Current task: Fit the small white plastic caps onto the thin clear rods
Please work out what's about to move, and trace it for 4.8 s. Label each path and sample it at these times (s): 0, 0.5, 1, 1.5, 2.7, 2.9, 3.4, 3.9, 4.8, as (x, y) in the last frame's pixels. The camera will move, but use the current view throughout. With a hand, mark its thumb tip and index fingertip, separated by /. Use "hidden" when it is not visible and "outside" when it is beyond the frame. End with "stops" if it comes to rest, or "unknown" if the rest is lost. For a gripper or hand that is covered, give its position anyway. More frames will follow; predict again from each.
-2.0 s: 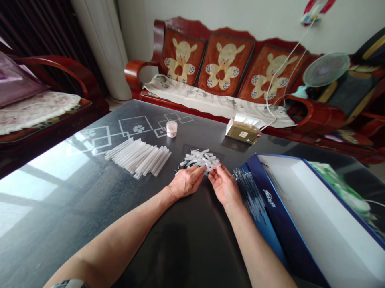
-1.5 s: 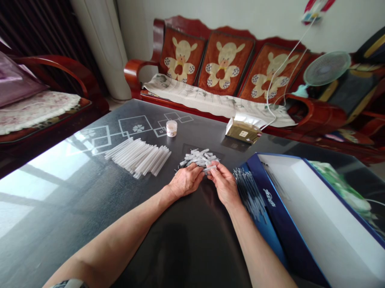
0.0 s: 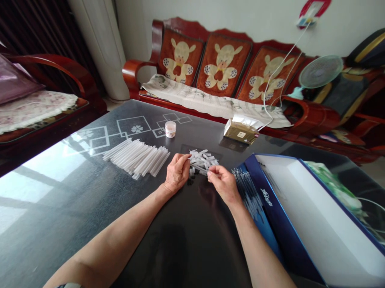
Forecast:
translucent pen barrel: (203, 170) (275, 166) (276, 180) (271, 178) hidden hidden hidden hidden hidden
translucent pen barrel: hidden hidden hidden hidden (172, 167) (174, 166) (176, 158) (184, 167) (188, 168)
left hand: (189, 161)/(193, 157) (189, 161)/(191, 152) (189, 161)/(192, 155) (189, 161)/(192, 155) (172, 167)/(170, 169) (172, 173)/(173, 170) (175, 166)/(181, 161) (196, 171)/(194, 170) (200, 171)/(203, 165)
right hand: (207, 172)/(209, 170) (282, 173)/(276, 170) (281, 182)/(279, 180) (266, 179)/(271, 173) (207, 184)/(202, 179) (208, 183)/(203, 180) (207, 184)/(201, 181) (223, 181)/(219, 177) (222, 164)/(221, 157)

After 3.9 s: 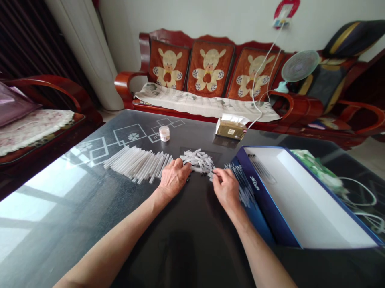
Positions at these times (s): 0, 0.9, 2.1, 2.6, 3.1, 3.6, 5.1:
thin pen refill: hidden (212, 157) (208, 160) (196, 164) hidden hidden hidden
left hand: (190, 169)/(188, 168) (194, 168)/(197, 163) (193, 167)/(191, 170) (190, 166)/(194, 159) (184, 162)/(185, 157) (190, 165)/(192, 162) (195, 170)/(196, 168)
right hand: (215, 175)/(212, 172) (211, 159)/(211, 154) (215, 156)/(214, 154) (198, 164)/(196, 163) (191, 175)/(188, 175) (197, 166)/(196, 163) (199, 165)/(199, 173)

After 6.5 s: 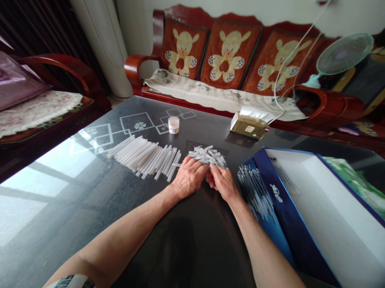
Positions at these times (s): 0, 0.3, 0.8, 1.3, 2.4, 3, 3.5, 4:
small white pen cap: hidden hidden hidden hidden (224, 176) (221, 163) (214, 162) (210, 164)
left hand: (207, 171)/(208, 171) (206, 169)/(207, 168) (207, 171)/(209, 169) (206, 171)/(208, 169) (199, 163)/(202, 154) (205, 168)/(207, 161) (205, 170)/(207, 163) (205, 168)/(202, 169)
right hand: (210, 164)/(209, 178) (214, 161)/(209, 175) (214, 162)/(211, 176) (212, 162)/(210, 178) (227, 174)/(225, 176) (221, 164)/(221, 161) (221, 160)/(221, 157) (216, 161)/(215, 157)

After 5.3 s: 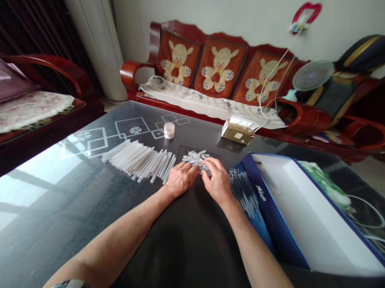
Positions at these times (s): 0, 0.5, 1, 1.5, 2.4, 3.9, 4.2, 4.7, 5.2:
translucent pen barrel: (196, 166) (272, 168) (271, 179) hidden hidden hidden hidden hidden hidden
translucent pen barrel: hidden hidden hidden hidden (169, 171) (179, 181) (179, 172) stops
left hand: (198, 172)/(196, 169) (194, 169)/(199, 158) (194, 172)/(199, 168) (199, 176)/(203, 171) (167, 169)/(171, 171) (178, 181)/(177, 182) (185, 168)/(189, 166) (187, 168)/(190, 160) (187, 169)/(192, 162)
right hand: (203, 170)/(199, 162) (285, 176)/(280, 173) (277, 179)/(274, 179) (279, 169)/(275, 166) (210, 181)/(205, 179) (215, 179)/(210, 175) (210, 187)/(203, 184) (219, 181)/(213, 177) (217, 196)/(225, 185)

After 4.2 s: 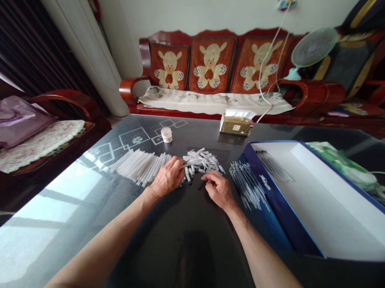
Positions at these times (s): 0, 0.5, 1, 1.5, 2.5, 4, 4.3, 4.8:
thin pen refill: hidden hidden hidden hidden (228, 172) (198, 170) stops
left hand: (182, 168)/(186, 165) (185, 167)/(188, 159) (186, 169)/(190, 161) (187, 170)/(190, 162) (189, 171)/(191, 166) (192, 173)/(192, 173) (192, 173)/(195, 167) (191, 173)/(196, 164)
right hand: (210, 183)/(203, 181) (219, 176)/(212, 173) (220, 191)/(228, 179) (227, 193)/(225, 185) (225, 173)/(226, 172) (208, 165)/(208, 161) (211, 162)/(212, 163) (200, 174)/(197, 172)

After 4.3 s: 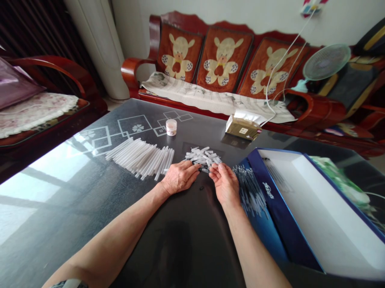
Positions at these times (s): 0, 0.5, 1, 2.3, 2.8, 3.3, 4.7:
small black pen tip: (201, 188) (201, 188) (200, 187) (199, 172) stops
left hand: (197, 173)/(200, 166) (196, 173)/(202, 164) (196, 173)/(198, 168) (197, 175)/(198, 172) stops
right hand: (220, 164)/(220, 164) (205, 175)/(201, 172) (203, 186)/(199, 187) (200, 175)/(199, 170) (202, 171)/(200, 174) stops

